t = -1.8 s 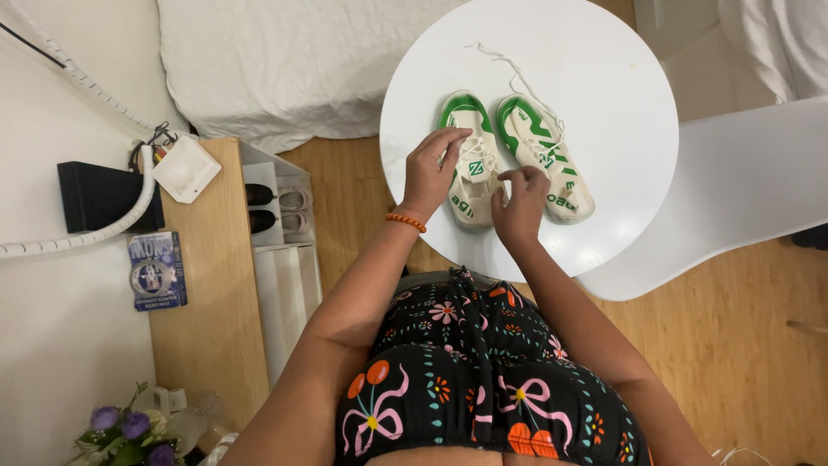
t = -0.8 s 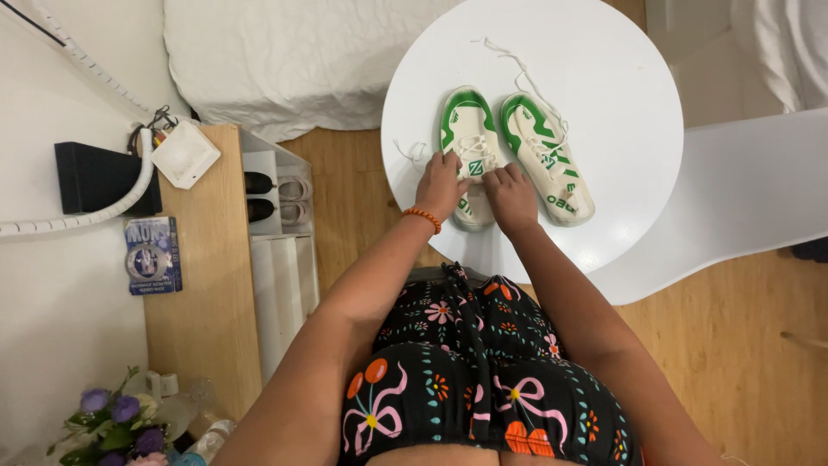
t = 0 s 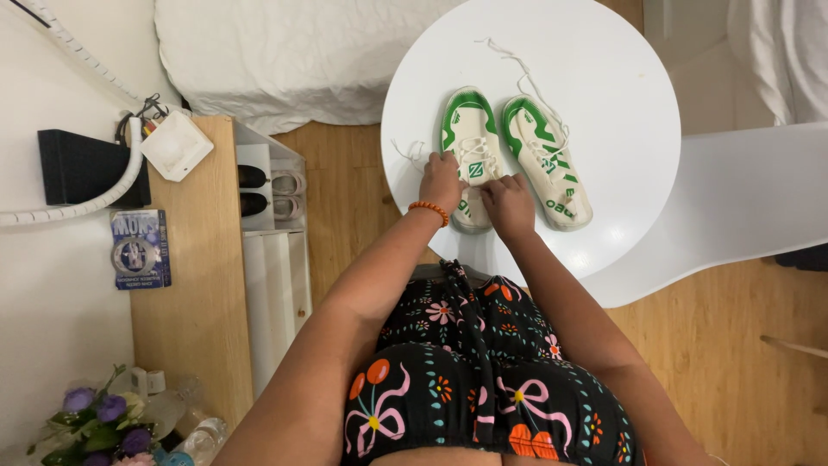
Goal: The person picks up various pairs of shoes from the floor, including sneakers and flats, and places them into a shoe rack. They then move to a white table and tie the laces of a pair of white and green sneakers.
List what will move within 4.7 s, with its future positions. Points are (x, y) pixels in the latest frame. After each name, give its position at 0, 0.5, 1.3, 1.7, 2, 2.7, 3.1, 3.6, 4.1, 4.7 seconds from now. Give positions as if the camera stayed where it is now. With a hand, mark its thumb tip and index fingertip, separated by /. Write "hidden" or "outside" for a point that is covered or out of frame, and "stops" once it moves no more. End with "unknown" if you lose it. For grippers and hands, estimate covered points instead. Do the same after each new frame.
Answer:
left hand: (466, 188)/(455, 166) (456, 178)/(450, 166) (453, 179)/(452, 164) (453, 178)/(449, 165) (453, 180)/(450, 166) (455, 178)/(452, 166) (456, 176)/(450, 171) (454, 165)/(454, 157) (436, 149)/(443, 145) (346, 155)/(350, 149)
right hand: (484, 196)/(486, 191) (479, 197)/(483, 196) (469, 179)/(474, 181) (467, 177)/(473, 180) (466, 174)/(471, 178) (460, 179)/(468, 168) (467, 176)/(475, 156) (466, 167)/(471, 149) (472, 199)/(472, 181) (473, 199)/(473, 191)

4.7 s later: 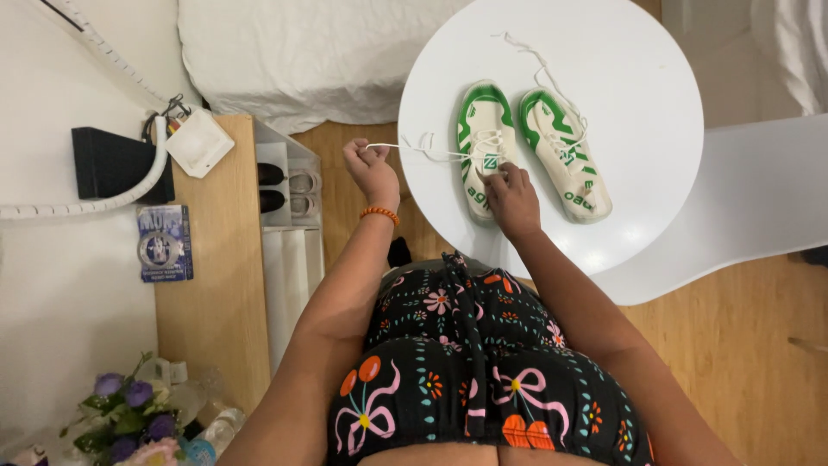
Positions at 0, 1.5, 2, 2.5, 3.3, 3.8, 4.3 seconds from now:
left hand: (362, 147)/(366, 142) (473, 178)/(460, 192) (482, 176)/(482, 182) (468, 171)/(461, 167) (482, 193)/(481, 188) (463, 165)/(463, 167) (471, 179)/(466, 193)
right hand: (488, 190)/(489, 183) (498, 202)/(492, 187) (467, 195)/(464, 185) (497, 184)/(490, 187) (503, 172)/(496, 170) (486, 181)/(476, 179) (497, 188)/(495, 183)

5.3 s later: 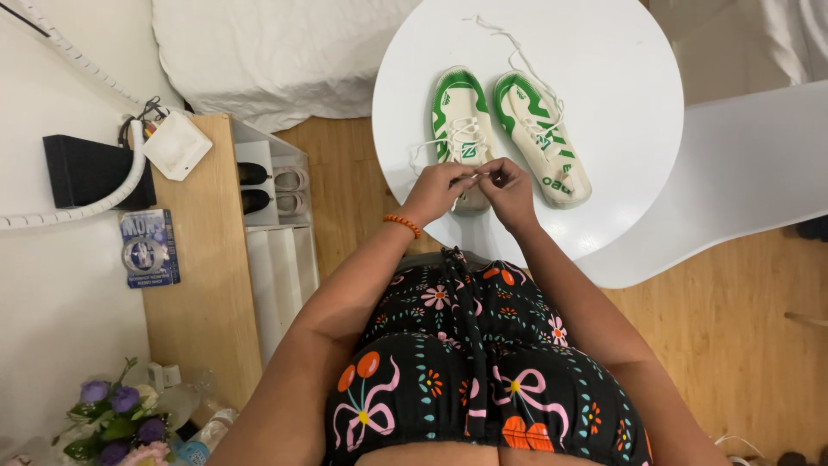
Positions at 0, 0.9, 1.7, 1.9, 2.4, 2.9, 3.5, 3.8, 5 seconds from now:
left hand: (474, 182)/(478, 173) (463, 161)/(463, 150) (470, 167)/(472, 164) (472, 167)/(470, 164) (470, 157)/(470, 156) (479, 149)/(475, 154) (476, 151)/(472, 152) (474, 150)/(468, 152) (472, 160)/(478, 148)
right hand: (482, 178)/(480, 173) (475, 148)/(470, 146) (489, 162)/(494, 146) (487, 159)/(489, 143) (486, 147)/(489, 143) (488, 137)/(486, 146) (488, 139)/(487, 148) (487, 141)/(487, 149) (491, 147)/(488, 152)

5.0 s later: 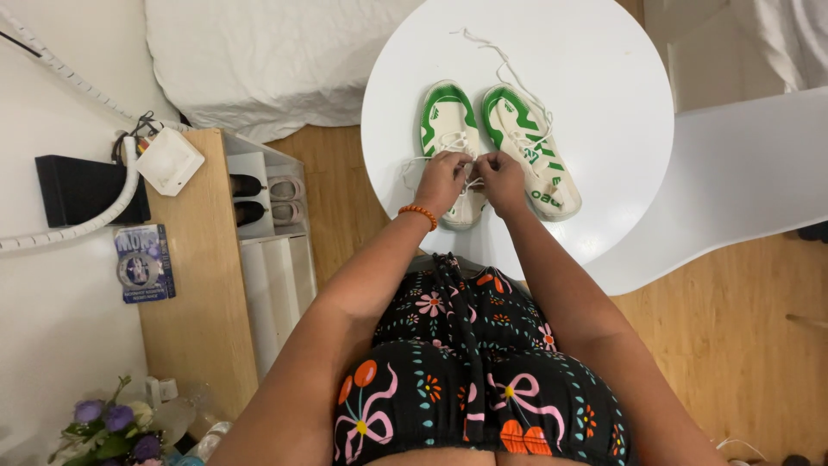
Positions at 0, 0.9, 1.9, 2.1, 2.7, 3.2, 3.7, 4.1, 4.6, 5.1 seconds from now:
left hand: (461, 172)/(467, 160) (439, 192)/(434, 173) (441, 182)/(434, 175) (441, 164)/(434, 165) (430, 164)/(423, 157) (439, 171)/(433, 162) (440, 143)/(443, 145) (420, 131)/(425, 125) (445, 119)/(436, 100) (456, 155)/(464, 133)
right hand: (480, 158)/(478, 163) (599, 192)/(593, 193) (509, 168)/(510, 163) (499, 180)/(512, 162) (480, 190)/(481, 175) (484, 193)/(487, 169) (507, 161)/(499, 160) (524, 155)/(516, 146) (483, 136)/(486, 112) (464, 161)/(456, 169)

